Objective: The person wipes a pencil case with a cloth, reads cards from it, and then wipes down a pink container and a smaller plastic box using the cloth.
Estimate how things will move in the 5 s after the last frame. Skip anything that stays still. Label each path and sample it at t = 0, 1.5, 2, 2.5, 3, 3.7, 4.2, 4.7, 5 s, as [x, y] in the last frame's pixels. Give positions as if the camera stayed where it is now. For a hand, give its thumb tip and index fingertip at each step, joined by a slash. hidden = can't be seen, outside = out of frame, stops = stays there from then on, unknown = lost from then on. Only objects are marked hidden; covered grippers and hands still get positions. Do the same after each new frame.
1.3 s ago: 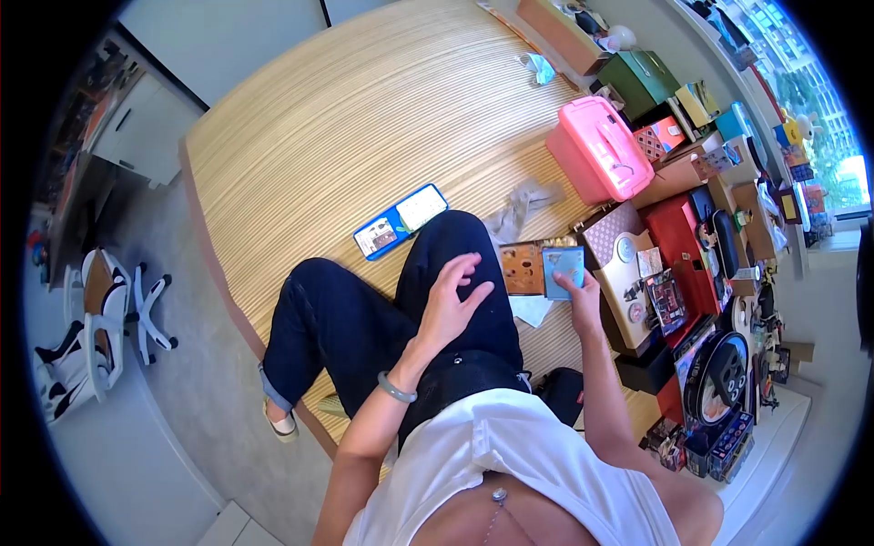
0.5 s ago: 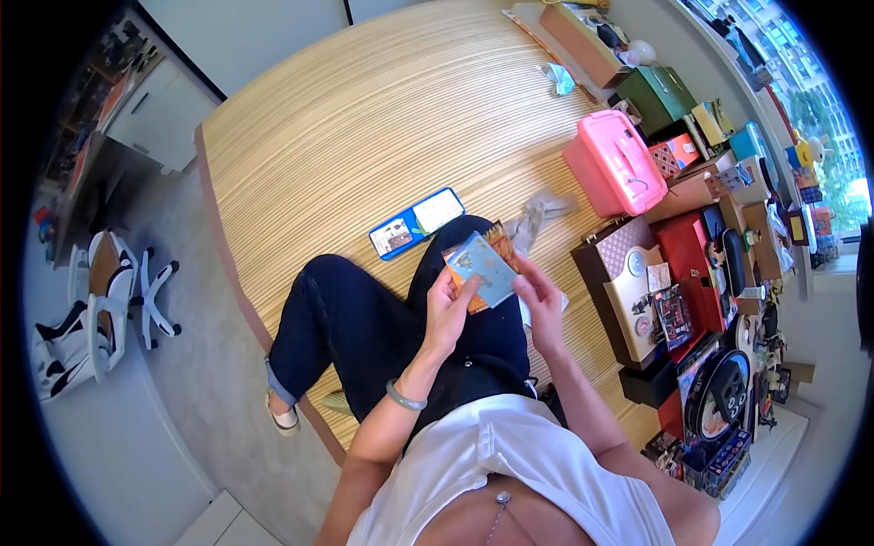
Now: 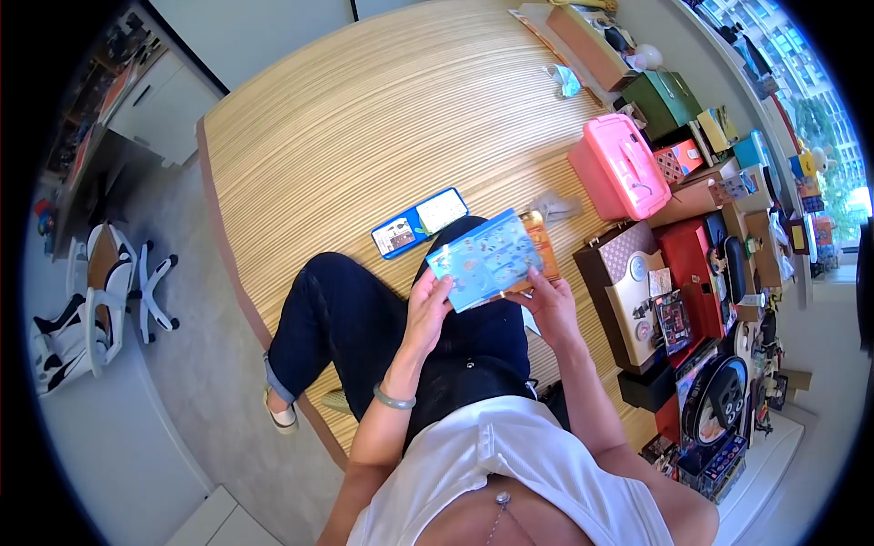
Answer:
light blue folded card: [485, 259] [468, 293] [433, 294] hidden hidden hidden hidden hidden hidden
orange picture cards: [538, 248] [514, 251] [507, 270] [434, 261] [444, 207] [448, 203] [438, 207] stops
stack of white-backed blue cards: [530, 321] [530, 321] [530, 321] [530, 321] [538, 300] [551, 303] [537, 274] [479, 268] [480, 268]
single white-backed card: hidden hidden hidden hidden hidden hidden [530, 312] [538, 297] [532, 267]
left hand: [449, 277]/[456, 259] [476, 298]/[447, 246] [431, 293]/[400, 266] [420, 267]/[406, 233] [429, 216]/[435, 190] [446, 215]/[448, 203] [529, 287]/[527, 255] [470, 273]/[477, 259] [479, 272]/[479, 249]
right hand: [534, 267]/[516, 260] [514, 276]/[513, 258] [527, 283]/[529, 267] [472, 314]/[473, 272] [542, 313]/[555, 289] [539, 315]/[576, 321] [525, 291]/[529, 276] [525, 312]/[550, 302] [530, 282]/[526, 271]

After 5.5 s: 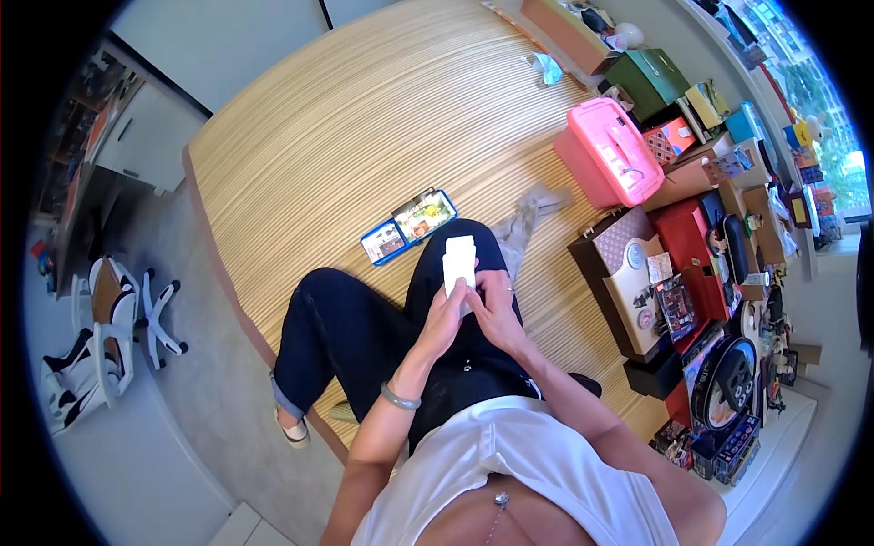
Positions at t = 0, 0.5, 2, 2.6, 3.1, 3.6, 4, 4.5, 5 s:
pink plastic storage box: [610, 153] [610, 153] [610, 153] [612, 148] [547, 189] [551, 193] [542, 189] stops
grey cloth: [526, 217] [526, 217] [531, 213] [576, 180] [549, 261] [554, 282] [571, 276] [608, 225] [605, 250]
stack of white-backed blue cards: [460, 268] [496, 267] [424, 182] [424, 144] stops
small black clip: hidden hidden hidden hidden [517, 152] [456, 143] [421, 139] [419, 147] [419, 147]
left hand: [464, 280]/[475, 266] [497, 305]/[475, 241] [407, 210]/[392, 163] [398, 196]/[371, 150] [469, 229]/[457, 201] [503, 188]/[507, 178] [420, 141]/[418, 133] [555, 191]/[563, 176] [462, 131]/[464, 122]
right hand: [465, 295]/[476, 271] [506, 246]/[473, 244] [523, 225]/[538, 220] [619, 170]/[600, 162] [584, 213]/[569, 216] [582, 249]/[571, 249] [596, 263]/[599, 247] [625, 220]/[635, 205] [625, 247]/[636, 231]

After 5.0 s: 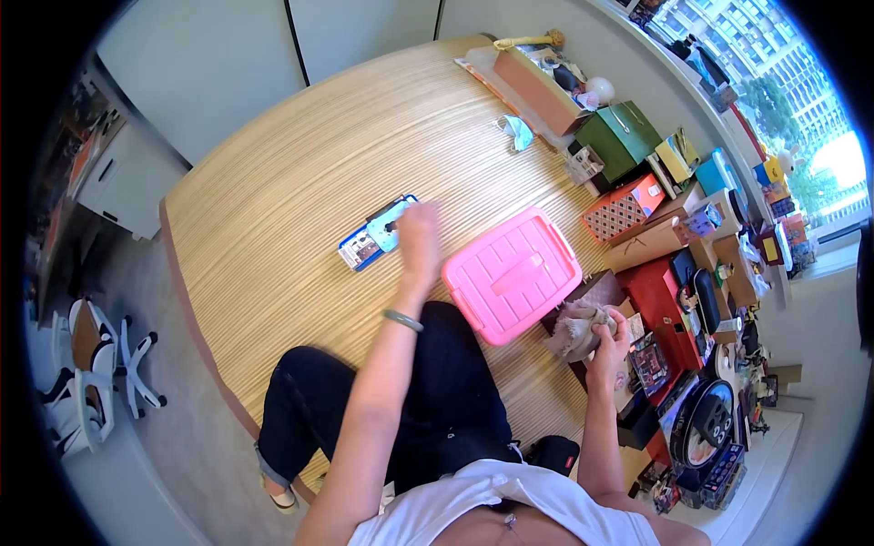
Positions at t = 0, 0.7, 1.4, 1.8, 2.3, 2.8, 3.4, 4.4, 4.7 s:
pink plastic storage box: [512, 274] [508, 283] [511, 298] [516, 301] [516, 297] [518, 302] [520, 304] [465, 306] [336, 347]
grey cloth: [576, 330] [533, 254] [560, 267] [536, 331] [506, 296] [518, 327] [513, 314] [526, 297] [429, 327]
left hand: [434, 220]/[436, 209] [477, 308]/[437, 277] [481, 323]/[440, 287] [478, 323]/[443, 286] [478, 337]/[458, 296] [479, 336]/[460, 298] [476, 331]/[459, 299] [412, 328]/[371, 296] [294, 368]/[269, 345]
right hand: [595, 327]/[606, 311] [513, 259]/[511, 238] [546, 270]/[544, 244] [522, 343]/[519, 327] [481, 301]/[478, 286] [517, 338]/[505, 333] [496, 326]/[493, 306] [539, 293]/[543, 263] [444, 311]/[445, 278]

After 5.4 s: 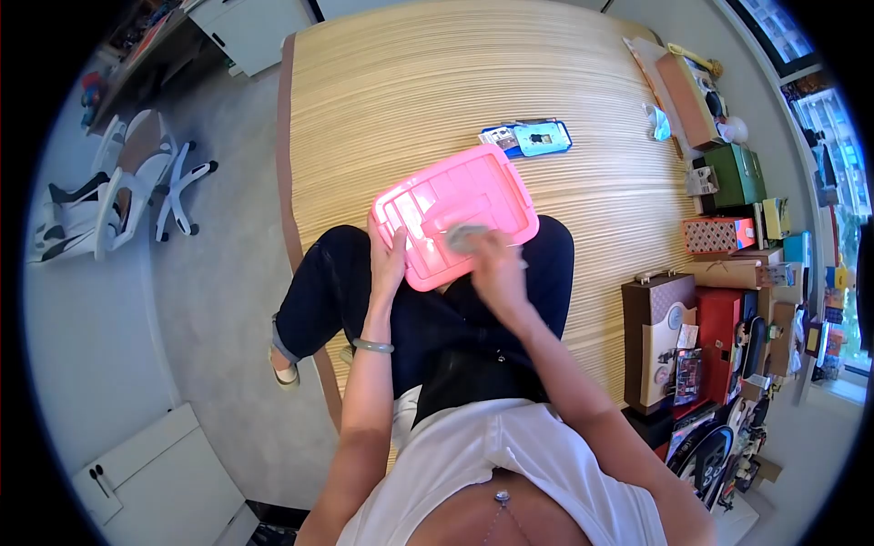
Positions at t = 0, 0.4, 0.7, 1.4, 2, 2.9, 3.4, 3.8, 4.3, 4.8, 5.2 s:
grey cloth: [470, 240] [429, 267] [527, 232] [400, 214] [417, 261] [412, 252] [414, 258] [397, 231] [475, 248] [467, 248] [413, 217]
left hand: [402, 227]/[379, 204] [401, 227]/[377, 205] [401, 224]/[374, 204] [401, 232]/[367, 206] [365, 239]/[383, 212] [356, 236]/[384, 214] [358, 236]/[383, 212] [365, 236]/[387, 215] [384, 228]/[385, 207] stops
right hand: [480, 254]/[473, 241] [441, 287]/[434, 269] [539, 221]/[545, 206] [386, 212]/[372, 201] [424, 268]/[407, 271] [419, 268]/[397, 265] [421, 273]/[400, 265] [402, 238]/[382, 227] [484, 265]/[464, 253] [479, 264]/[463, 254] [400, 220]/[390, 209]

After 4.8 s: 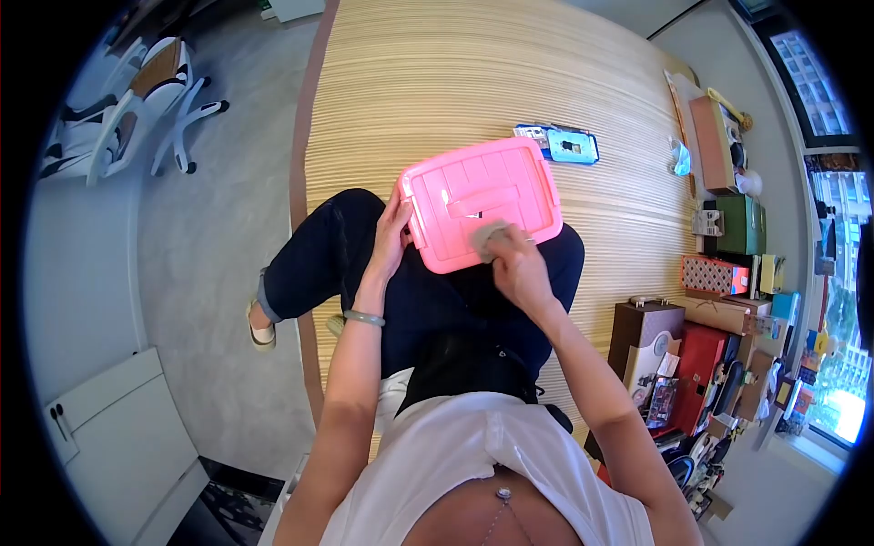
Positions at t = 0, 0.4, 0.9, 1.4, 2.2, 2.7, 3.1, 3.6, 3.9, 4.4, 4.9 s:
grey cloth: [490, 239] [440, 195] [441, 191] [489, 169] [459, 157] [471, 155] [436, 171] [425, 183] [500, 165] [506, 248] [493, 190]
left hand: [409, 199]/[404, 178] [407, 200]/[405, 179] [407, 200]/[404, 179] [409, 200]/[405, 180] [413, 204]/[410, 183] [414, 203]/[410, 183] [413, 204]/[409, 183] [412, 206]/[409, 187] [414, 204]/[411, 184] [416, 206]/[405, 182] [473, 205]/[478, 169]
right hand: [499, 257]/[485, 244] [427, 197]/[419, 183] [432, 198]/[425, 185] [475, 178]/[481, 171] [469, 175]/[462, 171] [473, 167]/[473, 169] [434, 180]/[431, 174] [417, 183]/[415, 179] [500, 160]/[502, 155] [510, 235]/[517, 230] [516, 233]/[547, 208]

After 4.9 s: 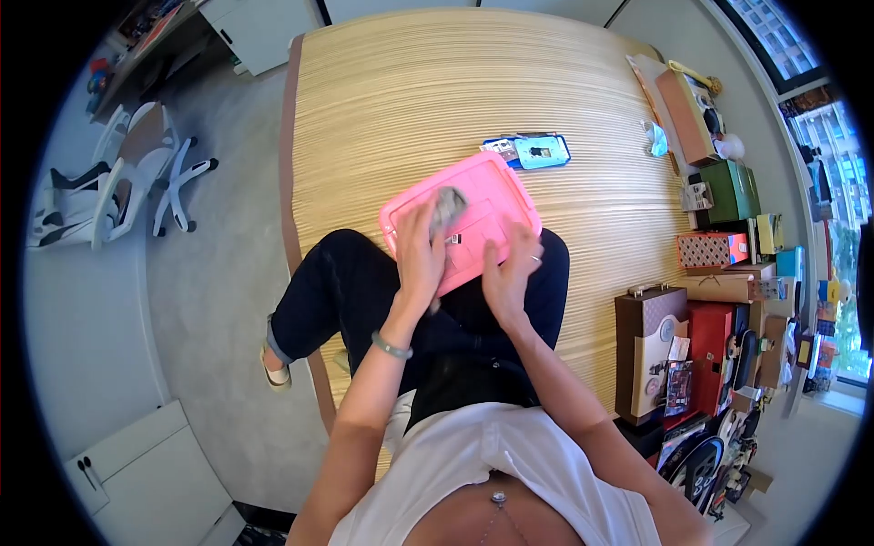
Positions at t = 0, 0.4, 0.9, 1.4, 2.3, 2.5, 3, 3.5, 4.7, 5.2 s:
grey cloth: [445, 213] [480, 236] [457, 222] [462, 218] [437, 220] [437, 220] [437, 220] [472, 207] [465, 271] [469, 306]
small sticker label: [453, 239] [453, 239] [453, 239] [453, 239] [437, 260] [378, 281] hidden hidden hidden hidden
left hand: [441, 228]/[439, 194] [513, 232]/[527, 223] [443, 233]/[466, 211] [452, 220]/[474, 209] [431, 244]/[433, 232] [378, 258]/[380, 255] [292, 299]/[278, 299] [479, 214]/[483, 187] [456, 286]/[477, 273] [445, 312]/[446, 287]
right hand: [489, 247]/[514, 218] [521, 243]/[545, 227] [515, 244]/[540, 227] [514, 243]/[537, 225] unknown

